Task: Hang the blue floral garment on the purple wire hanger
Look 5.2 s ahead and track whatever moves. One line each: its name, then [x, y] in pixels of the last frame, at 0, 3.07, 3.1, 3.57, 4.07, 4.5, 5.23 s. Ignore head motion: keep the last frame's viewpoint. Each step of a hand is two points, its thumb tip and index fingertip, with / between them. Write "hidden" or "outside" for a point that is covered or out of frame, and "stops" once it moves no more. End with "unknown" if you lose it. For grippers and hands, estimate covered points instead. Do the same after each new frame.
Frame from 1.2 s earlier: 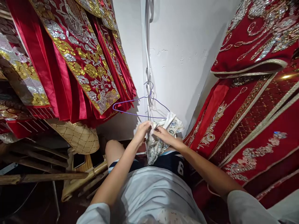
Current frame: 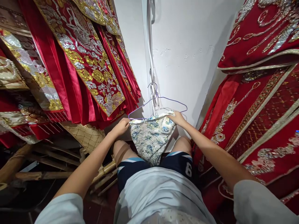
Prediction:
blue floral garment: [152, 137] [150, 130] [150, 131] [147, 128] [152, 125] [151, 129] [153, 130]
left hand: [131, 124]/[132, 125] [141, 140]/[148, 137] [141, 140]/[148, 137] [147, 144]/[140, 138] [155, 144]/[156, 146] [153, 134]/[154, 130] unknown
right hand: [168, 116]/[168, 117] [156, 143]/[161, 148] [156, 143]/[161, 148] [160, 144]/[162, 147] [155, 130]/[159, 134] [154, 106]/[155, 109] [154, 133]/[156, 137]

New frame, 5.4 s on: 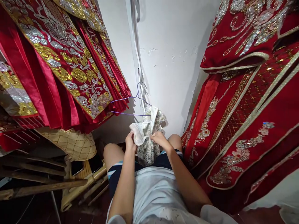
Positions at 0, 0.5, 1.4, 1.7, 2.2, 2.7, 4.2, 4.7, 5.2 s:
blue floral garment: [149, 134] [153, 148] [142, 144] [140, 139] [141, 138] [145, 138] [141, 127] [108, 158] [141, 127]
purple wire hanger: [135, 106] [135, 106] [135, 106] [135, 106] [135, 106] [145, 105] [128, 95] [114, 131] [142, 99]
left hand: [136, 128]/[137, 131] [153, 133]/[156, 139] [126, 146]/[117, 149] [122, 123]/[118, 125] [126, 122]/[120, 122] [128, 107]/[129, 110] [119, 100]/[116, 107] [139, 99]/[145, 107] unknown
right hand: [148, 136]/[151, 137] [155, 141]/[155, 138] [156, 119]/[154, 121] [158, 119]/[154, 121] [158, 121]/[157, 123] [168, 113]/[171, 99] [162, 96]/[155, 99] [147, 134]/[146, 111] [162, 113]/[164, 102]

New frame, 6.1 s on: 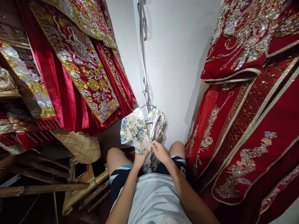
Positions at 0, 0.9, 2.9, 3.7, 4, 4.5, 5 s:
blue floral garment: [143, 134] [143, 135] [159, 148] [149, 141] [147, 142] [155, 134] [152, 134]
left hand: [150, 150]/[146, 142] [145, 152]/[147, 153] [154, 154]/[155, 156] [134, 120]/[131, 121] [137, 112]/[135, 110] [130, 108]/[129, 113] [132, 112]/[131, 115]
right hand: [151, 145]/[152, 149] [151, 120]/[153, 120] [159, 134]/[157, 131] [160, 122]/[165, 126] [164, 123]/[161, 117] unknown

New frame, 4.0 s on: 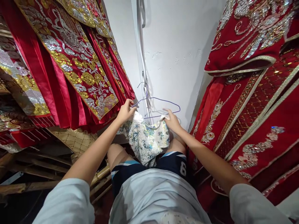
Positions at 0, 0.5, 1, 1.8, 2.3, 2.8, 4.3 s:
blue floral garment: [148, 138] [155, 130] [153, 130] [149, 129] [145, 128] [140, 131] [143, 124]
left hand: [136, 107]/[135, 105] [129, 103]/[128, 109] [131, 107]/[130, 110] unknown

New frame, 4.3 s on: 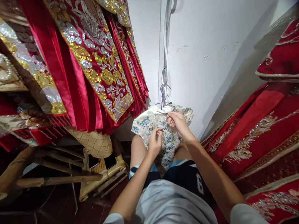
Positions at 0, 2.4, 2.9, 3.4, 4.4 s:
blue floral garment: [163, 132] [163, 123] stops
black smartphone: [93, 162] [160, 161] [139, 155] [113, 159] [118, 154]
left hand: [160, 134]/[162, 130] [164, 172]/[152, 159] [145, 162]/[132, 157] [118, 160]/[110, 163] [144, 145]/[142, 140]
right hand: [167, 112]/[167, 117] [168, 153]/[160, 152] [192, 166]/[182, 162] [187, 161]/[178, 160] [168, 131]/[166, 134]

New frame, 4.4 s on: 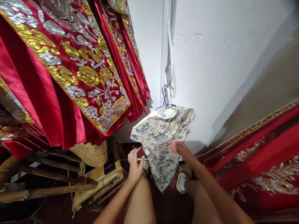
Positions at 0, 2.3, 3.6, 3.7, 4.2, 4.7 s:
blue floral garment: [162, 140] [172, 171] [163, 167] [165, 161] [163, 151] [176, 148]
purple wire hanger: [165, 108] [165, 108] [165, 108] [165, 108] [175, 117] [173, 113]
left hand: [142, 156]/[141, 149] [184, 188]/[187, 186] [142, 170]/[140, 168] [141, 151]/[139, 150] [140, 120]/[141, 119] [146, 121]/[147, 124]
right hand: [171, 142]/[169, 144] [179, 174]/[178, 179] [184, 139]/[185, 138] [186, 137]/[188, 138] [180, 135]/[184, 137] [203, 127]/[207, 109]

